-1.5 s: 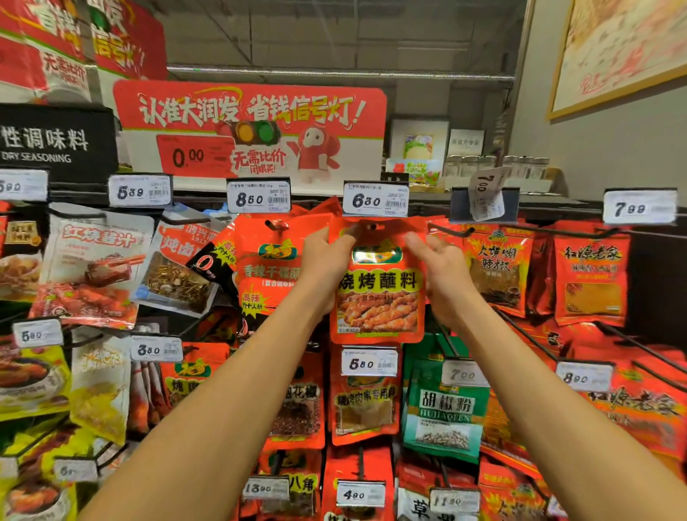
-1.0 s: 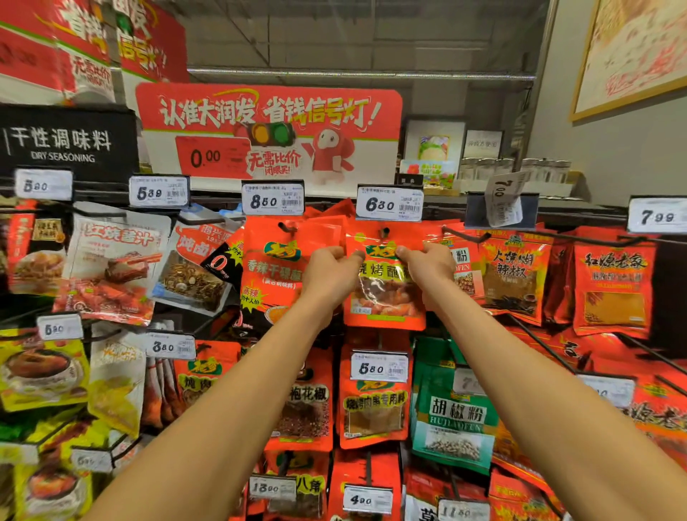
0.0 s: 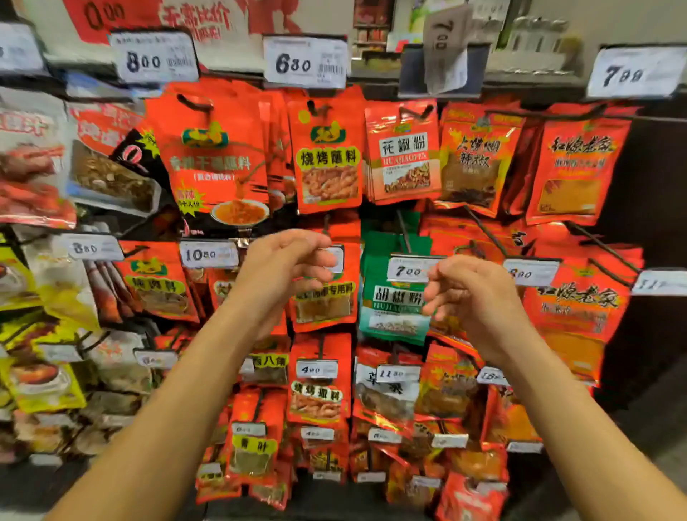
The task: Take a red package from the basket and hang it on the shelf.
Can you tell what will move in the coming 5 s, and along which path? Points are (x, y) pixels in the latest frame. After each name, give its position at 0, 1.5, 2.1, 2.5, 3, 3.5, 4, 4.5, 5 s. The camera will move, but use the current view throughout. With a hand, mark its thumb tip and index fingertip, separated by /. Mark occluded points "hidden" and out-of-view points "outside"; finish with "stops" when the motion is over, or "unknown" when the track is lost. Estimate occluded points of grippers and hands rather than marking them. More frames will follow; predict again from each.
red Sichuan pepper powder packet: hidden outside outside outside outside outside outside outside (301, 427)
red barbecue seasoning packet: hidden outside outside outside outside outside outside outside (369, 433)
left hand: (313, 241)/(327, 247) outside outside outside outside outside outside (311, 517)/(335, 517) (320, 416)/(349, 411)
right hand: (437, 269)/(430, 280) outside outside outside outside outside outside (354, 519)/(352, 511) (364, 412)/(366, 411)

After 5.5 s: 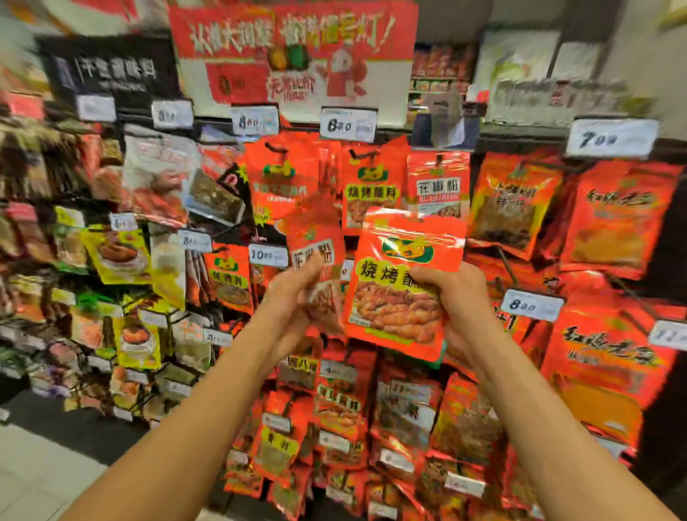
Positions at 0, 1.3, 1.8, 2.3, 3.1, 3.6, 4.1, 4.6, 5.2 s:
red Sichuan pepper powder packet: (318, 261) (300, 229) (340, 233) (430, 234) (426, 221) (435, 220) (433, 199) (433, 208) (433, 208)
red barbecue seasoning packet: (404, 284) (374, 203) (385, 175) (364, 193) stops
left hand: (327, 263)/(342, 275) (287, 213)/(283, 210) (325, 220)/(323, 218) (423, 212)/(419, 215) (408, 161)/(403, 183) (412, 167)/(406, 180) (385, 199)/(383, 192) (380, 210)/(387, 213) (357, 384)/(367, 389)
right hand: (406, 276)/(408, 266) (376, 158)/(387, 174) (400, 164)/(408, 175) (446, 185)/(441, 198) (452, 167)/(449, 181) (450, 163)/(453, 187) (444, 161)/(451, 180) (474, 183)/(466, 195) (443, 423)/(439, 428)

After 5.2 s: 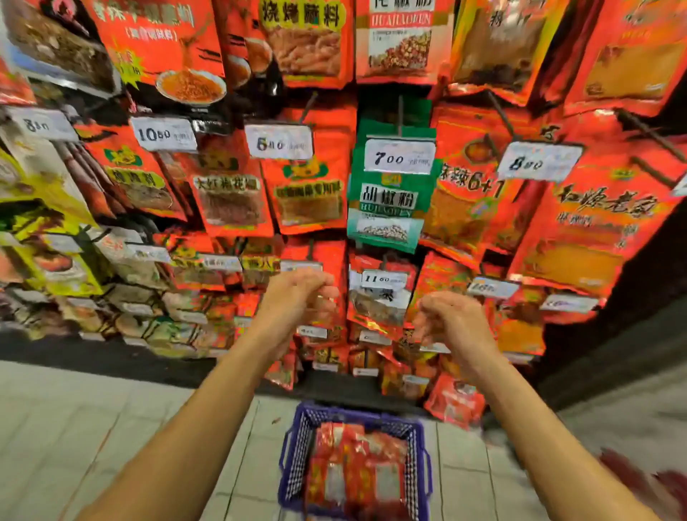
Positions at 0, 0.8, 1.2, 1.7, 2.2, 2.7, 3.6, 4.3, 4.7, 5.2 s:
red barbecue seasoning packet: hidden (363, 466) (372, 475) (339, 474) (326, 478) (333, 460) (275, 330) (216, 92) (233, 79) (264, 65)
red barbecue seasoning packet: hidden hidden hidden (364, 462) (369, 473) (338, 453) (341, 329) (298, 15) outside outside
left hand: (321, 280)/(333, 285) (309, 476)/(309, 475) (312, 490)/(314, 493) (350, 506)/(348, 488) (325, 481)/(326, 482) (339, 456)/(340, 459) (266, 312)/(273, 307) outside/(157, 9) outside outside
right hand: (421, 306)/(417, 313) (375, 482)/(372, 492) (376, 476)/(378, 457) (344, 481)/(345, 481) (382, 478)/(383, 456) (339, 469)/(339, 467) (354, 282)/(355, 291) outside outside outside

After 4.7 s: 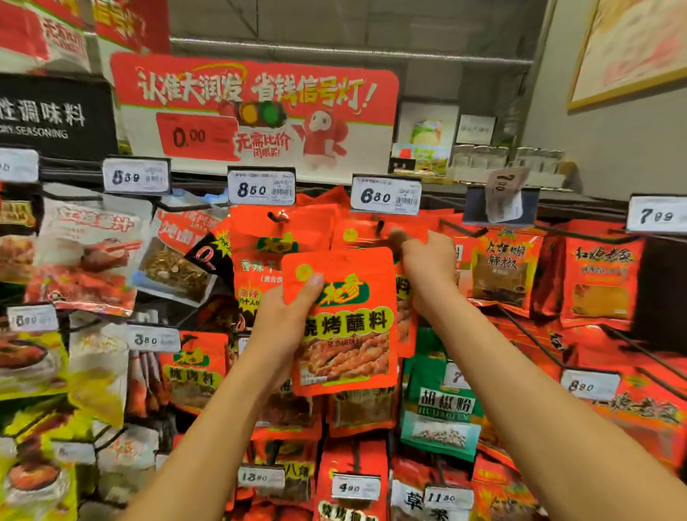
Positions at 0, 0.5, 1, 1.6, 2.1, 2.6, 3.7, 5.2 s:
red barbecue seasoning packet: (341, 321) (357, 308) (377, 284) (374, 258) stops
red barbecue seasoning packet: (393, 274) (381, 232) hidden hidden hidden hidden hidden hidden
left hand: (323, 276)/(331, 277) (335, 263)/(343, 269) (363, 227)/(363, 241) (331, 266)/(342, 269) (347, 439)/(361, 443) outside outside outside
right hand: (391, 229)/(392, 240) (406, 222)/(416, 226) (403, 224)/(403, 246) (413, 224)/(411, 238) (490, 447)/(486, 461) outside outside outside

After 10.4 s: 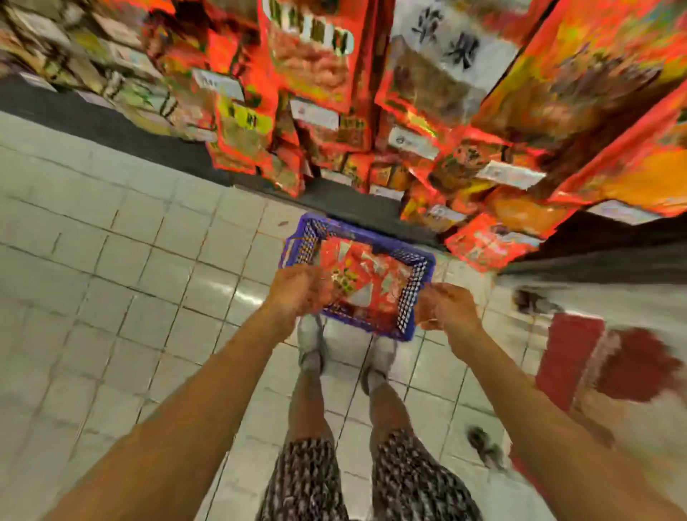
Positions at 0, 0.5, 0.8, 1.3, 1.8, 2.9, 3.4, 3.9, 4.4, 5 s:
red Sichuan pepper powder packet: hidden (371, 312) (371, 312) (367, 311) (367, 315) (350, 285) (344, 288) (304, 218) hidden hidden
red Sichuan pepper powder packet: hidden hidden hidden hidden hidden (371, 317) (374, 296) (371, 224) hidden hidden
left hand: (323, 276)/(332, 275) (316, 293)/(321, 293) (319, 293)/(322, 296) (333, 308)/(334, 313) (337, 312)/(342, 306) (344, 283)/(345, 280) (348, 273)/(350, 275) (318, 212)/(321, 198) unknown
right hand: (422, 295)/(419, 301) (382, 323)/(380, 328) (364, 314)/(365, 320) (359, 327)/(364, 313) (376, 322)/(371, 320) (376, 330)/(372, 327) (381, 278)/(381, 276) (388, 183)/(391, 180) unknown

